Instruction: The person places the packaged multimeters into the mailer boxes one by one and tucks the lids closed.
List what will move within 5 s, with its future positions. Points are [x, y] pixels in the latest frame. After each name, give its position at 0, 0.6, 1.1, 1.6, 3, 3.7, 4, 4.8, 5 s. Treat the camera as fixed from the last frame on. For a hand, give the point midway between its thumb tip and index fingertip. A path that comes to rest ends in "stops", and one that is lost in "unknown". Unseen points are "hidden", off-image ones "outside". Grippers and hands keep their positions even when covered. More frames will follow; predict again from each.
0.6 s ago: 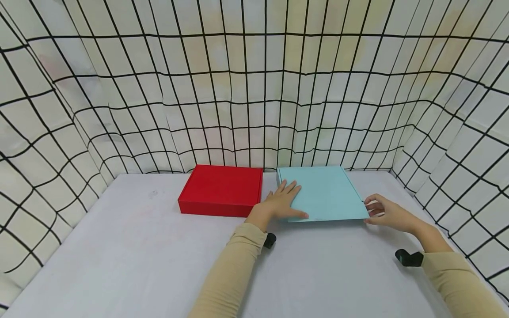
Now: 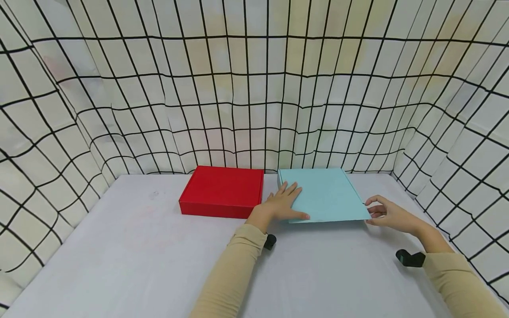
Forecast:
right hand: [354, 212] [353, 214] [353, 214] [353, 208] [335, 198] stops

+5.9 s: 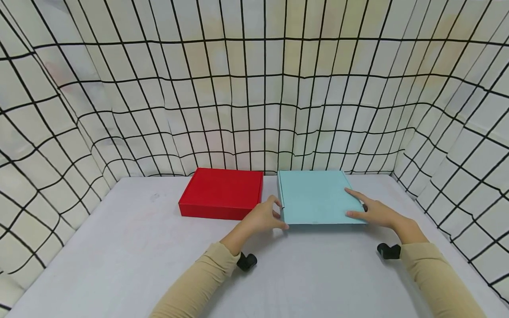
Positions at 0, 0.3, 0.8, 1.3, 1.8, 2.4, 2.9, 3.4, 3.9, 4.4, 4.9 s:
left hand: [275, 217] [275, 215] [275, 215] [275, 210] [286, 200] [288, 205] unknown
right hand: [335, 201] [335, 200] [336, 202] [335, 203] [331, 202] [326, 206] stops

